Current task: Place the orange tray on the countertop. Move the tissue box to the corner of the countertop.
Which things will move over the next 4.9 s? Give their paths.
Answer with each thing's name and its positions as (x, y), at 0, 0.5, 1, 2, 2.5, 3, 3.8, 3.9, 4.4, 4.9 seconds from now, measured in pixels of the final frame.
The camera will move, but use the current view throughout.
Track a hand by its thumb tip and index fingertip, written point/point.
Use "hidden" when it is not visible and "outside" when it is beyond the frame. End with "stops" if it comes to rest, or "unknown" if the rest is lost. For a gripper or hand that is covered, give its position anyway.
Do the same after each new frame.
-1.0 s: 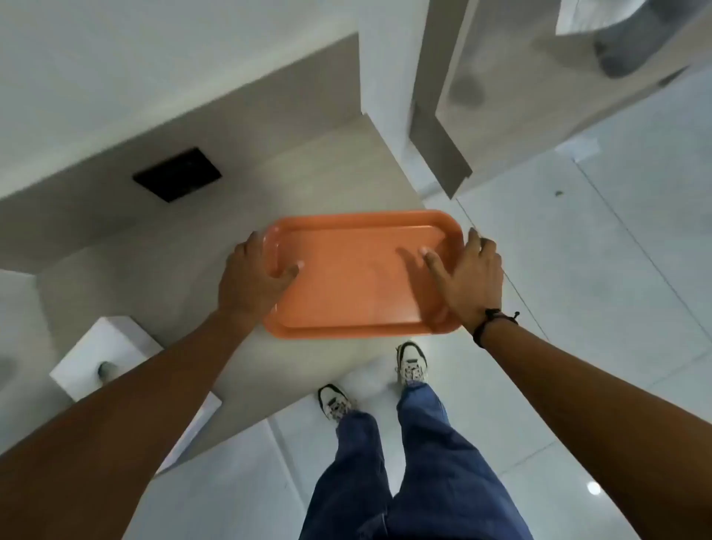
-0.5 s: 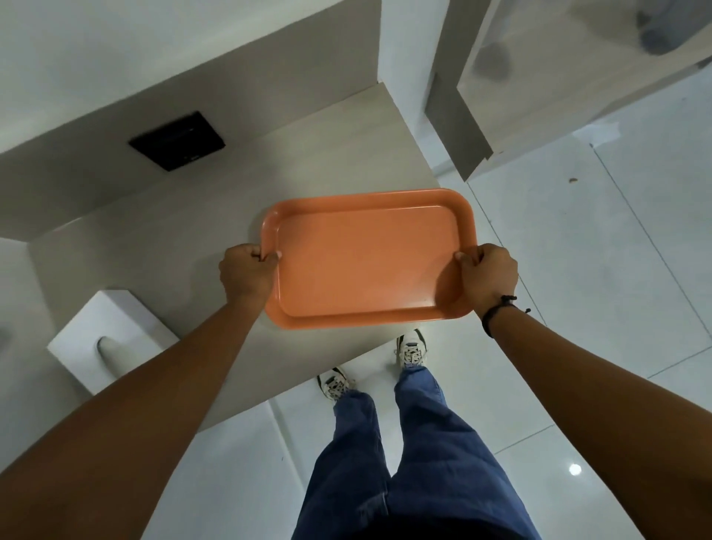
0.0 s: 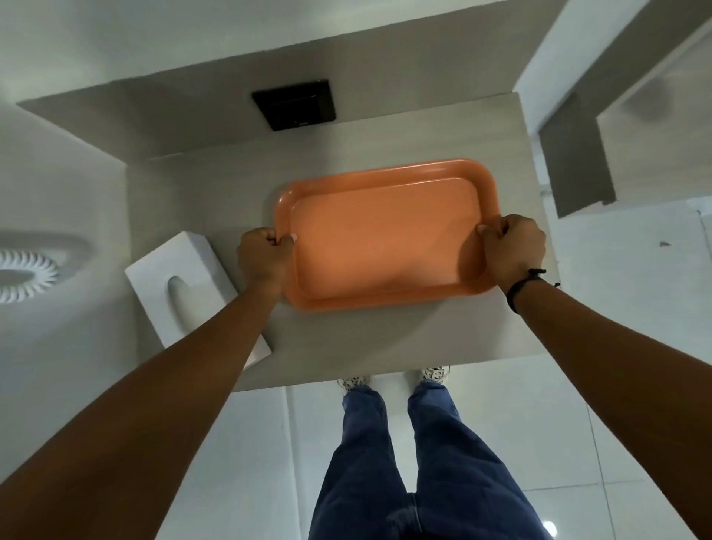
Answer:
orange plastic tray: (387, 235) (363, 203) (361, 200) (355, 178) stops
white tissue box: (194, 307) (194, 307) (194, 307) (194, 307) (185, 311) (188, 313) (156, 236) (152, 227) (146, 208) (138, 210)
left hand: (292, 238)/(284, 256) (268, 208)/(268, 221) (317, 255)/(293, 227) (312, 251)/(290, 226) (247, 269)/(195, 245) (226, 303)/(151, 313) (191, 242)/(119, 224) (186, 234)/(115, 213) (178, 216)/(108, 192) (188, 274)/(137, 260)
right hand: (486, 227)/(491, 238) (457, 191)/(465, 203) (429, 242)/(443, 215) (423, 233)/(426, 208) (324, 297)/(315, 254) (296, 341)/(273, 299) (299, 341)/(275, 299) (299, 341)/(275, 299) (298, 342)/(274, 299) (173, 213)/(185, 185)

